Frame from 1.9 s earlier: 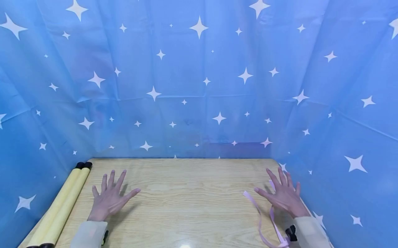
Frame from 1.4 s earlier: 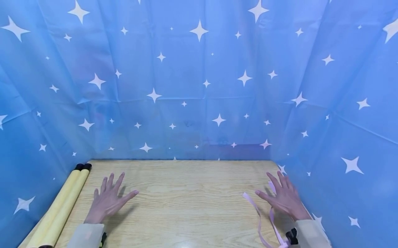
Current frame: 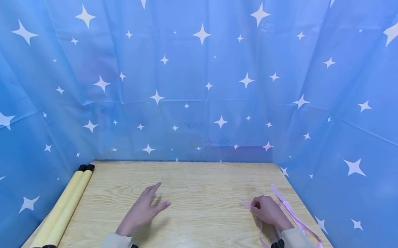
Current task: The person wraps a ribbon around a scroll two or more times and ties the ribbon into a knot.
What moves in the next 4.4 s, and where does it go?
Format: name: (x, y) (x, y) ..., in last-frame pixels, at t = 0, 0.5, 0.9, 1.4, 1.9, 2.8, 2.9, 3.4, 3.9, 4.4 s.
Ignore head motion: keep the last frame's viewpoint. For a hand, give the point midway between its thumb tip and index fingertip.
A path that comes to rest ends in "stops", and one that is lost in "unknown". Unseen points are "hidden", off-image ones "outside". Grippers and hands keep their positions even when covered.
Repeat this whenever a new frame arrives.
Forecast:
pink ribbon: (290, 216) (296, 218) (291, 221) (288, 228) (285, 229) (235, 211) (234, 209) (226, 205) (218, 203) (209, 204)
left hand: (170, 192) (187, 197) (202, 201) (215, 209) (214, 220) (186, 203) (182, 201) (158, 198) (137, 198) (120, 202)
right hand: (256, 209) (244, 206) (231, 208) (218, 217) (215, 220) (236, 213) (238, 213) (251, 209) (262, 206) (266, 208)

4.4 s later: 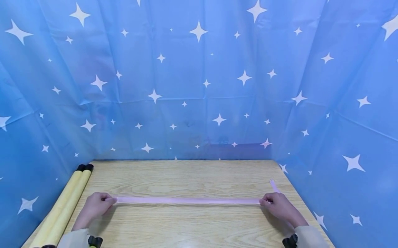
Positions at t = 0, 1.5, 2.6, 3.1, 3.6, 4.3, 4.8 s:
yellow scroll with black end caps: (67, 204) (67, 204) (68, 203) (72, 202) (84, 195) (115, 193) (146, 194)
left hand: (119, 202) (96, 192) (75, 204) (81, 203) (95, 194) (124, 185) (155, 182)

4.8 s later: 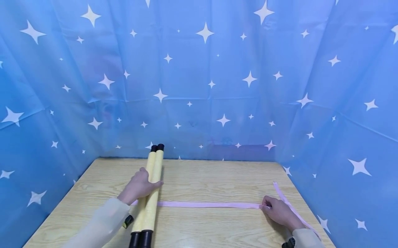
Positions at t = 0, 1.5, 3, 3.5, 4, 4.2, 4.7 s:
yellow scroll with black end caps: (150, 191) (202, 202) stops
left hand: (159, 181) (209, 194) (197, 182) (170, 192) (161, 206) (162, 203) (155, 194)

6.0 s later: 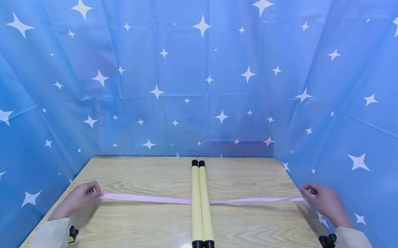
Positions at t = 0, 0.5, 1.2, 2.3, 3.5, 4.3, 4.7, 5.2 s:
pink ribbon: (211, 202) (211, 202) (211, 202) (210, 202) (211, 202) (213, 202) (210, 193) (208, 193)
left hand: (107, 195) (111, 190) (142, 202) (145, 200) (174, 173) (204, 179) (214, 184) (212, 186)
right hand: (304, 190) (293, 190) (283, 200) (277, 204) (251, 177) (223, 170) (209, 175) (208, 181)

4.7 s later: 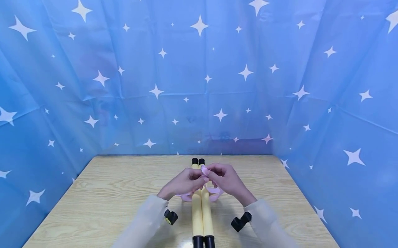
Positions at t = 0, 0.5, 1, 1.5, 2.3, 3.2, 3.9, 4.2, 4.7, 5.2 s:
pink ribbon: (210, 190) (208, 189) (205, 182) (201, 186) (205, 187) (205, 183) (203, 180) (202, 172) (204, 168) (201, 175)
left hand: (213, 181) (212, 182) (209, 178) (203, 177) (207, 177) (207, 178) (202, 171) (192, 166) (176, 159) (156, 164)
right hand: (209, 172) (208, 177) (210, 176) (216, 181) (211, 195) (211, 184) (220, 181) (230, 174) (242, 165) (251, 170)

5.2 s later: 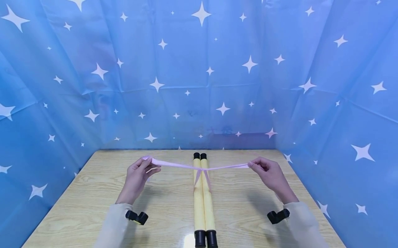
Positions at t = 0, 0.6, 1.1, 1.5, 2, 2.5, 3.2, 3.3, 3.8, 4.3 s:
pink ribbon: (203, 169) (203, 184) (203, 187) stops
left hand: (157, 159) (139, 169) (137, 176) (135, 184) (136, 191) (133, 190) (99, 189) (99, 186) (141, 178) (177, 191)
right hand: (254, 165) (268, 168) (273, 173) (275, 178) (276, 186) (278, 189) (295, 183) (295, 182) (287, 181) (280, 185)

